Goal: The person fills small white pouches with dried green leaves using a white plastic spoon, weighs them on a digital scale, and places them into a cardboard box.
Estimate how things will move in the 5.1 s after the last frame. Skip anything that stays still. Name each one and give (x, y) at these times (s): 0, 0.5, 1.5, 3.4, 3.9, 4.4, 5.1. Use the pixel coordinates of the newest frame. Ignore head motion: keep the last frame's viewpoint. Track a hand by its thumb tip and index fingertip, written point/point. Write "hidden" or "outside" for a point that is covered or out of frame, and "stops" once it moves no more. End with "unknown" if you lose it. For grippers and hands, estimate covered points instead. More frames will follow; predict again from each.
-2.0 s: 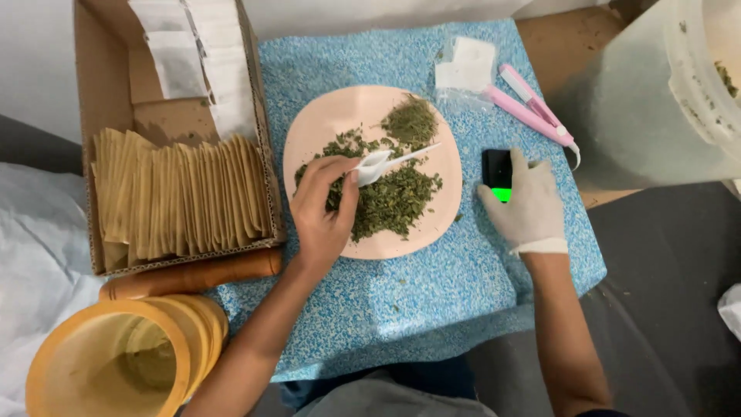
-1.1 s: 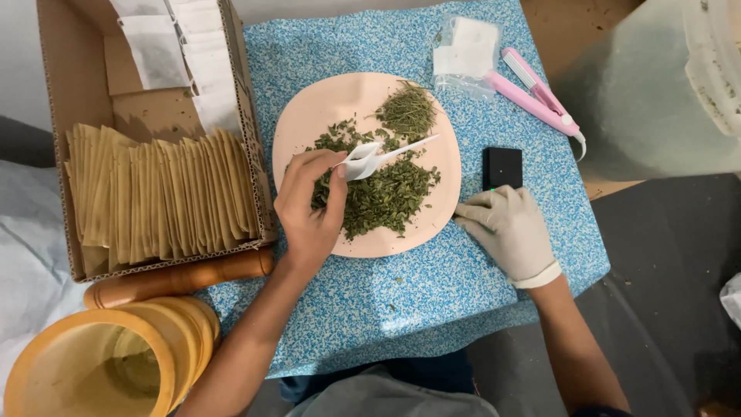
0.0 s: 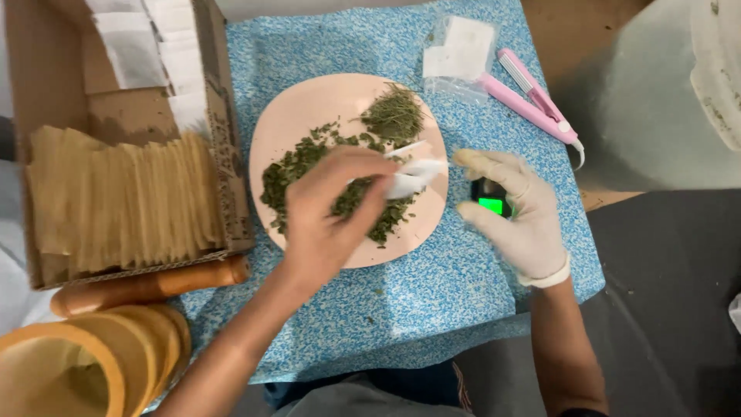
small white pouch: (415, 176) (520, 169) (500, 171) (361, 1) (77, 30) (111, 69) (122, 74)
left hand: (384, 178)/(401, 167) (530, 173)/(533, 127) (501, 143)/(507, 141) unknown
right hand: (452, 209)/(462, 164) (518, 184)/(531, 179) (512, 170)/(524, 151) (370, 26)/(408, 42) (97, 12)/(106, 22) (145, 41)/(145, 47) outside

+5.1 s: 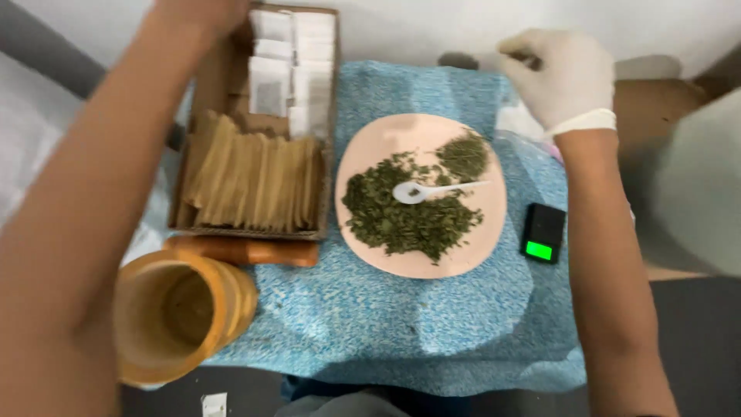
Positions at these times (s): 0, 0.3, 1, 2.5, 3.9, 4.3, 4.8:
small white pouch: (514, 120) (514, 120) (554, 103) (410, 184) (431, 209) (424, 222) (416, 214)
clear plastic packet of empty pouches: (523, 130) (523, 130) (537, 124) (524, 108) stops
right hand: (501, 57)/(501, 53) (555, 124)/(555, 109) (587, 113)/(579, 107) (435, 204)/(434, 192) (446, 197)/(445, 189) (437, 203)/(434, 193) (443, 198)/(436, 189)

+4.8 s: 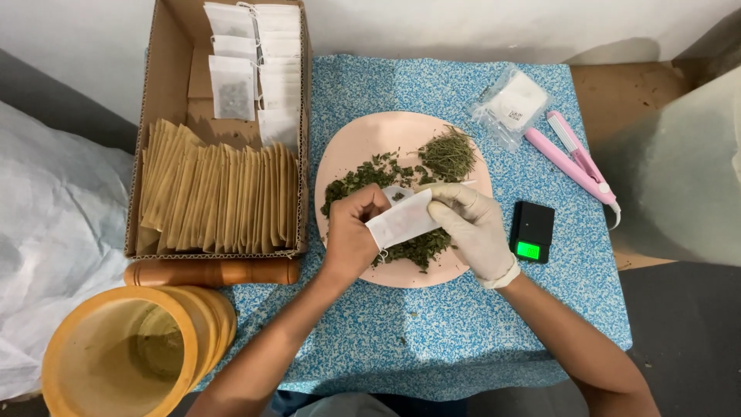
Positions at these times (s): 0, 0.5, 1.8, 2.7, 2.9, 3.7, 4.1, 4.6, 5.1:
small white pouch: (402, 220) (429, 209) (407, 195) (400, 206) (392, 205) (392, 204) (395, 206) (399, 212) (400, 217)
white plastic spoon: (401, 193) hidden (430, 187) (449, 194) (449, 187) (453, 185) (449, 191) (436, 201) (462, 201)
left hand: (408, 209)/(395, 223) (441, 251)/(421, 175) (400, 209)/(401, 166) (406, 217)/(402, 169) (397, 213)/(390, 164) (399, 218)/(394, 170) (402, 220)/(397, 172) (406, 225)/(404, 183) (410, 227)/(409, 191)
right hand: (430, 204)/(423, 194) (445, 188)/(434, 182) (444, 191)/(438, 184) (460, 186)/(456, 186) (459, 184)/(455, 179) (469, 178)/(456, 170) (465, 180)/(447, 170) (456, 190)/(430, 187) (462, 209)/(466, 173)

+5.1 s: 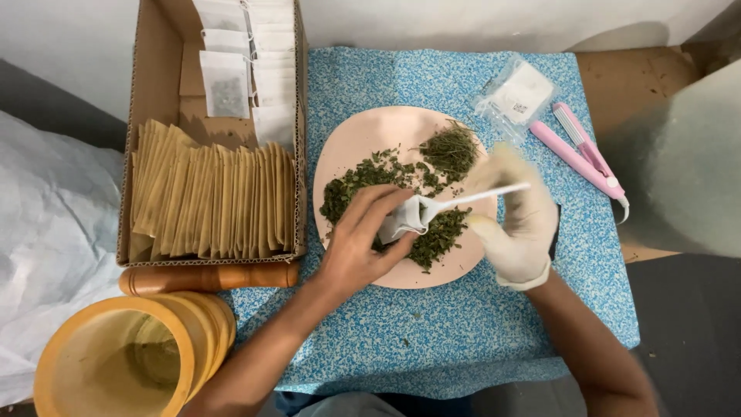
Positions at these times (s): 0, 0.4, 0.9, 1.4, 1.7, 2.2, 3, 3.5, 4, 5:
small white pouch: (402, 219) (411, 223) (407, 224) (396, 205) (390, 198) (397, 200) (395, 201) (398, 205) (394, 206) (405, 219)
white plastic spoon: (465, 199) (475, 226) (486, 230) (480, 164) (471, 162) (448, 182) (476, 166) (486, 170) (483, 174) (473, 195)
left hand: (412, 228)/(411, 192) (419, 233)/(417, 201) (415, 234)/(417, 199) (394, 216)/(393, 186) (389, 210)/(387, 182) (398, 211)/(392, 184) (394, 213)/(387, 184) (399, 217)/(393, 186) (399, 218)/(392, 183) (413, 230)/(410, 194)
right hand: (467, 213)/(471, 174) (477, 227)/(477, 197) (494, 231)/(492, 203) (494, 152)/(491, 135) (476, 147)/(481, 139) (447, 180)/(449, 166) (499, 146)/(495, 147) (515, 155)/(513, 151) (498, 164)/(502, 156) (477, 191)/(483, 169)

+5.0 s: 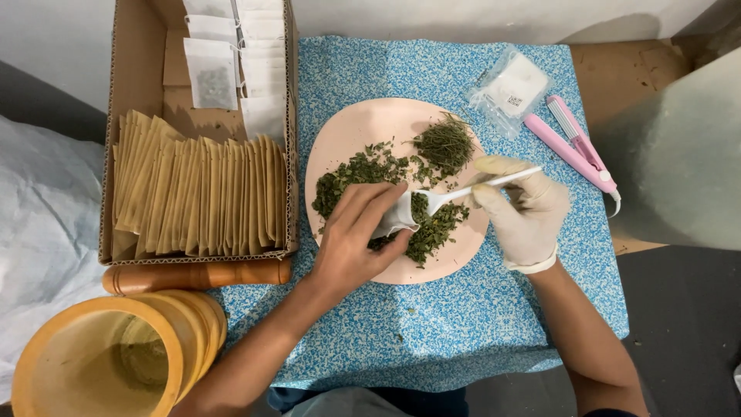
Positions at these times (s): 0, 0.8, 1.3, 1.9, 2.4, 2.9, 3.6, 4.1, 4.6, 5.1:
small white pouch: (399, 214) (397, 224) (385, 210) (383, 206) (373, 207) (404, 223) (403, 229) (443, 215) (558, 214) (544, 211)
white plastic spoon: (470, 190) (438, 181) (425, 172) (465, 174) (422, 191) (402, 195) stops
left hand: (408, 226)/(405, 189) (406, 231)/(401, 189) (397, 224)/(371, 168) (391, 219)/(371, 167) (346, 188)/(362, 154) (389, 211)/(381, 148) (394, 206)/(396, 216) (430, 185)/(426, 207) (561, 184)/(558, 185) (539, 181)/(540, 184)
right hand: (473, 185)/(479, 163) (432, 179)/(417, 153) (410, 177)/(387, 146) (463, 157)/(459, 151) (443, 220)/(432, 205) (413, 224)/(420, 186) (415, 215)/(420, 210) (452, 192)/(460, 193) (573, 195)/(582, 179) (561, 191)/(570, 182)

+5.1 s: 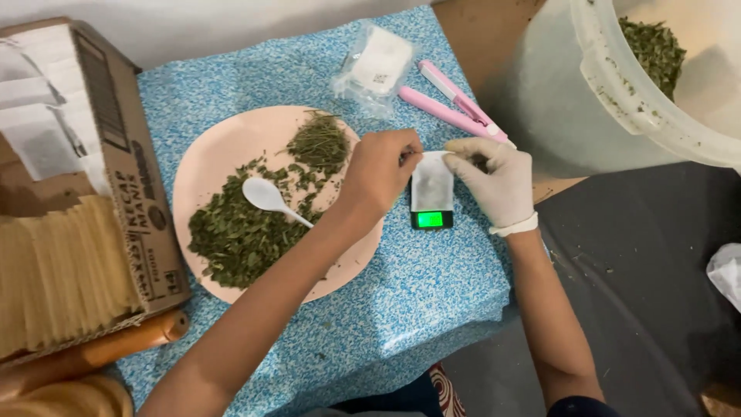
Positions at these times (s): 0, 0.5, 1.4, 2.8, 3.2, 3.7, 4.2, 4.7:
small white pouch: (432, 182) (433, 182) (433, 182) outside (21, 140) (37, 144) stops
left hand: (417, 153)/(418, 156) (413, 147)/(408, 144) (410, 150)/(397, 157) outside outside outside outside (354, 91)/(356, 75)
right hand: (441, 157)/(448, 146) (459, 150)/(455, 138) (464, 146)/(457, 139) outside (31, 123)/(34, 128) outside (378, 36)/(366, 21) (382, 107)/(387, 89)

